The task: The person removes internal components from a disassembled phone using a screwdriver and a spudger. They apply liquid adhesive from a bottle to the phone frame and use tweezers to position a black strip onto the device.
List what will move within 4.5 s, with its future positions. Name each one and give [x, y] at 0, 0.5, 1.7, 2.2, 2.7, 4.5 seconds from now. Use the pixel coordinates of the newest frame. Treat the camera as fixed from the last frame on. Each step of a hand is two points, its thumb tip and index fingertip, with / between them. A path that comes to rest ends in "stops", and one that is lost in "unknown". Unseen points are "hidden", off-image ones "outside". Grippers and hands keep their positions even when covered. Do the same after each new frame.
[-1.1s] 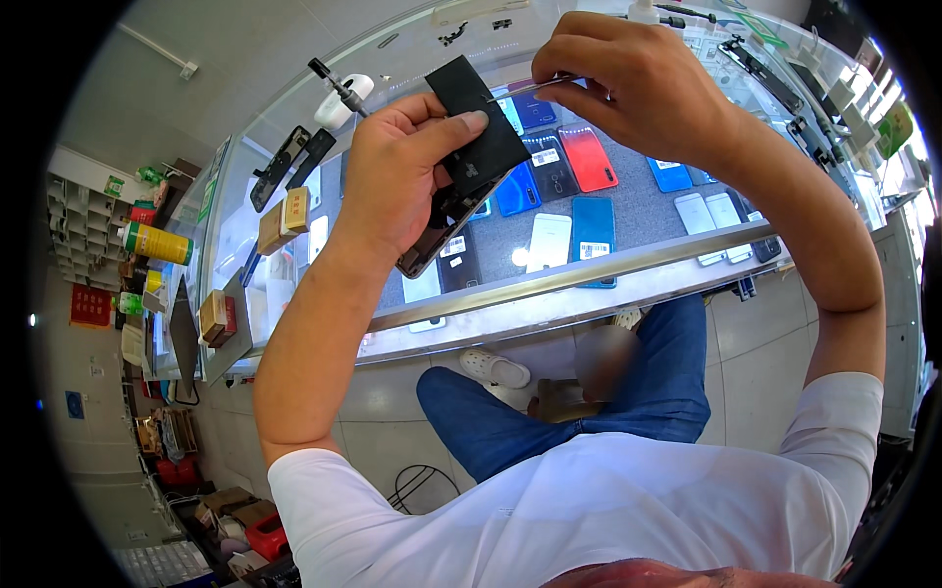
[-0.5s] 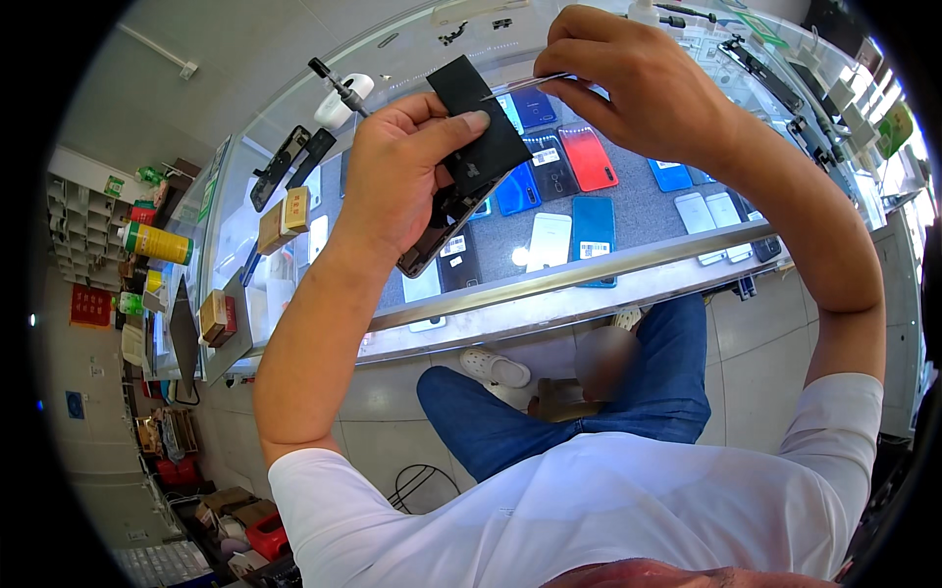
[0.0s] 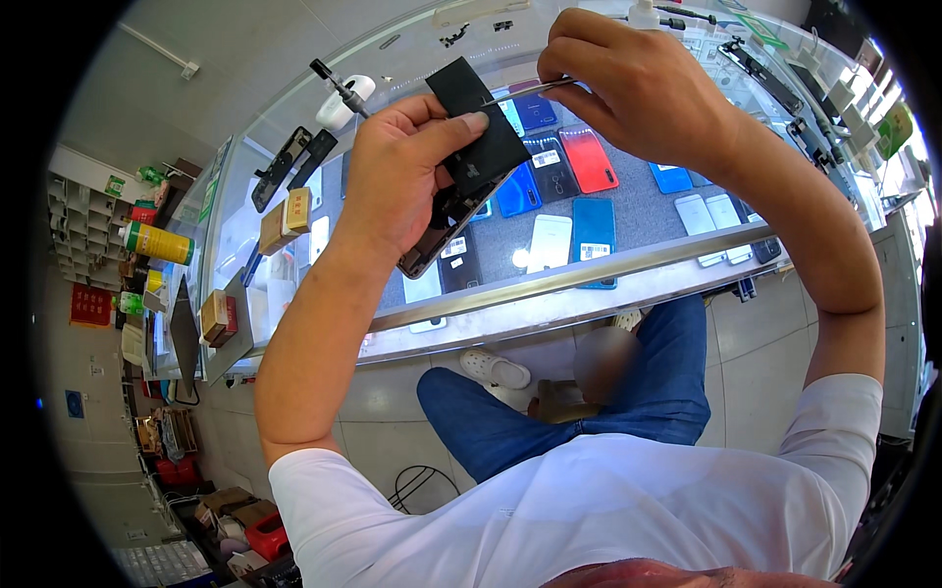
right hand: [556, 87]/[559, 72] [552, 89]/[546, 69] [551, 88]/[547, 72] [551, 88]/[550, 74] [553, 106]/[564, 93] [554, 97]/[551, 86]

